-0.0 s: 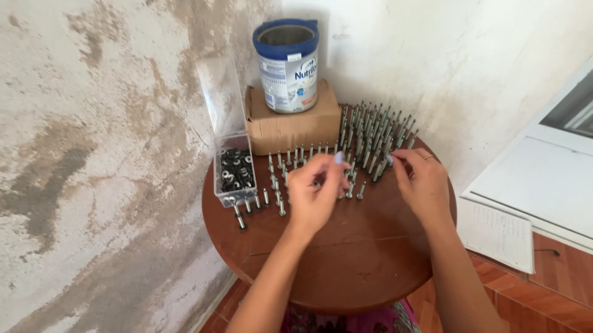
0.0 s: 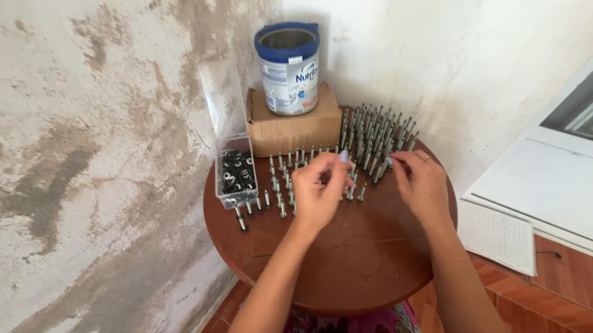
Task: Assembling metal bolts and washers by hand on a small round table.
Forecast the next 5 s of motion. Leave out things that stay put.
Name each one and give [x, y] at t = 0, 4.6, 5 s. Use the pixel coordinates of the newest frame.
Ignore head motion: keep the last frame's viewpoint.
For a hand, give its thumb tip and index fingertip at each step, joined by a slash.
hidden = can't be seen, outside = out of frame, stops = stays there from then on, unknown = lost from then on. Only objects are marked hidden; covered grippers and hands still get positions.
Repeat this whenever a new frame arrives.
right hand: [393, 161]/[393, 158] [386, 174]/[385, 166] [381, 181]/[381, 178]

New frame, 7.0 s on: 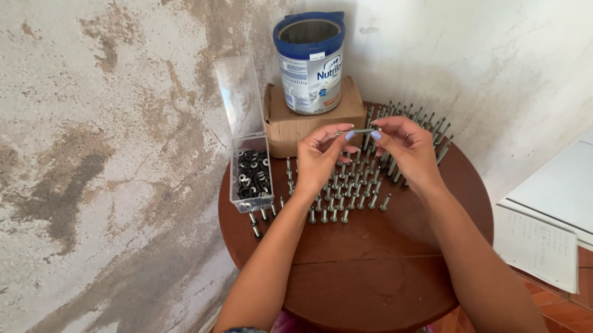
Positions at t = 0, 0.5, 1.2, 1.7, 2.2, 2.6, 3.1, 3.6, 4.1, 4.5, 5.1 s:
long silver hex-head bolt: [361, 131] [362, 131] [364, 133] [370, 136] [357, 141] [356, 142] [359, 144] [370, 147] [374, 149] stops
left hand: [350, 133]/[350, 124] [351, 134]/[350, 125] [347, 131]/[348, 130] [376, 157]/[374, 154] [370, 148]/[367, 134] [369, 150]/[367, 135] [371, 151]/[370, 135] [373, 152]/[375, 132] [371, 151]/[380, 134] stops
right hand: [374, 133]/[376, 122] [377, 129]/[377, 127] [372, 138]/[371, 128] [373, 136]/[362, 135] [354, 158]/[350, 151] [352, 155]/[350, 148] [353, 157]/[351, 144] [369, 144]/[368, 141] [372, 142]/[373, 144] [375, 138]/[375, 144] [372, 140]/[378, 148]

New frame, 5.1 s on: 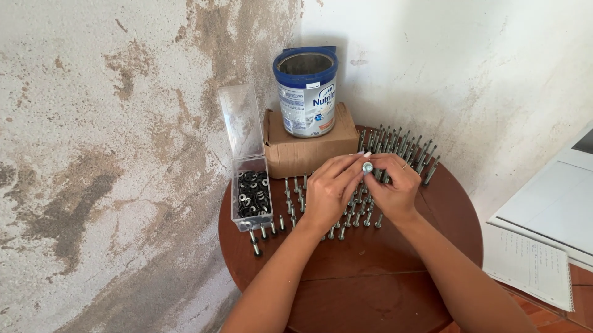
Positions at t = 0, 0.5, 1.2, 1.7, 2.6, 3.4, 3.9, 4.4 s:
long silver hex-head bolt: [367, 167] [370, 172] [361, 164] [359, 162] [318, 58] hidden hidden hidden
left hand: [364, 169]/[370, 157] [369, 171]/[370, 163] [362, 167]/[361, 150] [362, 167]/[362, 152] [346, 162]/[347, 156] [342, 160]/[343, 156] stops
right hand: [363, 162]/[369, 169] [368, 159]/[372, 167] [364, 161]/[360, 160] [356, 165]/[358, 161] [327, 49]/[320, 48] [332, 48]/[341, 52] [406, 187]/[406, 181] [406, 197]/[404, 196]

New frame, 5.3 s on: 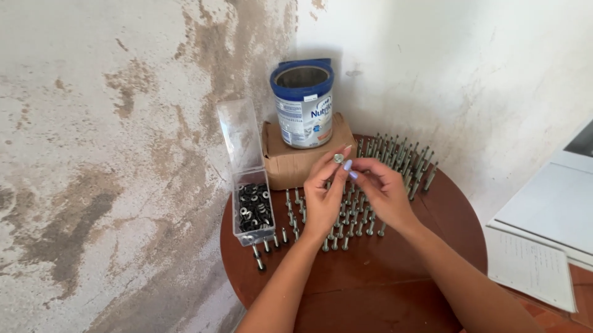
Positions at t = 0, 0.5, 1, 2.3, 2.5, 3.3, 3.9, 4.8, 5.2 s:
long silver hex-head bolt: [340, 160] [361, 181] [361, 181] [364, 184] [365, 184] [351, 170] [349, 176] [352, 167] [365, 178]
left hand: [348, 164]/[349, 149] [363, 179]/[367, 162] [365, 180]/[370, 164] [369, 183]/[374, 169] [369, 184]/[375, 170] [357, 174]/[358, 167] [341, 160]/[352, 160] [352, 170]/[348, 160] [366, 180]/[367, 170]
right hand: [351, 172]/[345, 164] [362, 173]/[354, 164] [357, 178]/[351, 172] [363, 175]/[357, 170] [361, 175]/[357, 176] [346, 187]/[343, 184] [347, 183]/[340, 176] [345, 182]/[344, 176] [360, 174]/[361, 167]

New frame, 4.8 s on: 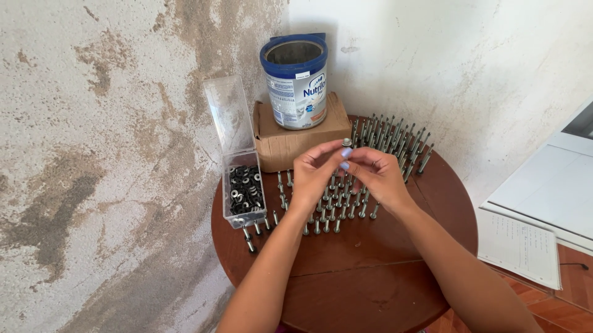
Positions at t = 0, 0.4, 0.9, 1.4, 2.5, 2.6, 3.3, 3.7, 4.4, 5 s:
long silver hex-head bolt: [347, 149] [360, 160] [363, 163] [360, 162] [350, 153] [352, 151] [296, 52] hidden hidden hidden
left hand: [348, 152]/[344, 141] [362, 162]/[363, 152] [360, 163]/[367, 151] [357, 161]/[363, 153] [337, 145]/[331, 135] [343, 148]/[338, 137] [361, 170]/[364, 165] stops
right hand: [341, 165]/[340, 158] [357, 156]/[357, 149] [361, 157]/[364, 159] [358, 158]/[355, 151] [359, 144]/[358, 141] [360, 135]/[358, 134] [293, 38]/[292, 41] [292, 55]/[310, 70] [374, 138]/[374, 137] [392, 185]/[390, 184]

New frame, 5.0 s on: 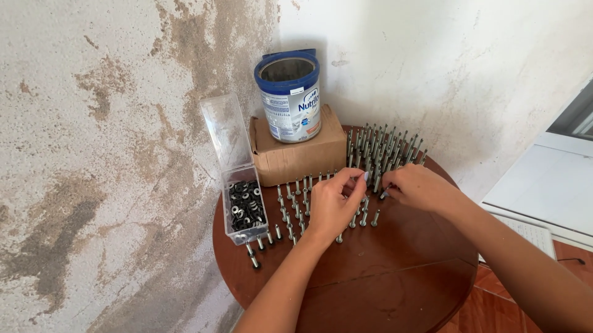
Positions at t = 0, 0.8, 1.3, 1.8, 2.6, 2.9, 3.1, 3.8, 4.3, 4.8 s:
long silver hex-head bolt: [384, 193] [341, 147] [337, 159] [353, 171] [356, 175] [358, 169] [362, 172] [362, 173] [339, 160] [345, 168]
left hand: [358, 178]/[363, 179] [339, 159]/[342, 148] [346, 161]/[345, 151] [357, 170]/[359, 158] [366, 176]/[368, 162] [365, 175]/[360, 155] [368, 178]/[366, 161] [368, 177]/[366, 163] [347, 162]/[345, 151] [344, 162]/[346, 156]
right hand: [390, 192]/[388, 191] [348, 154]/[351, 146] [340, 173]/[337, 167] [351, 169]/[345, 160] [352, 169]/[356, 172] [355, 165]/[355, 169] [355, 165]/[354, 167] [356, 166]/[359, 171] [340, 172]/[338, 172] [348, 170]/[333, 170]

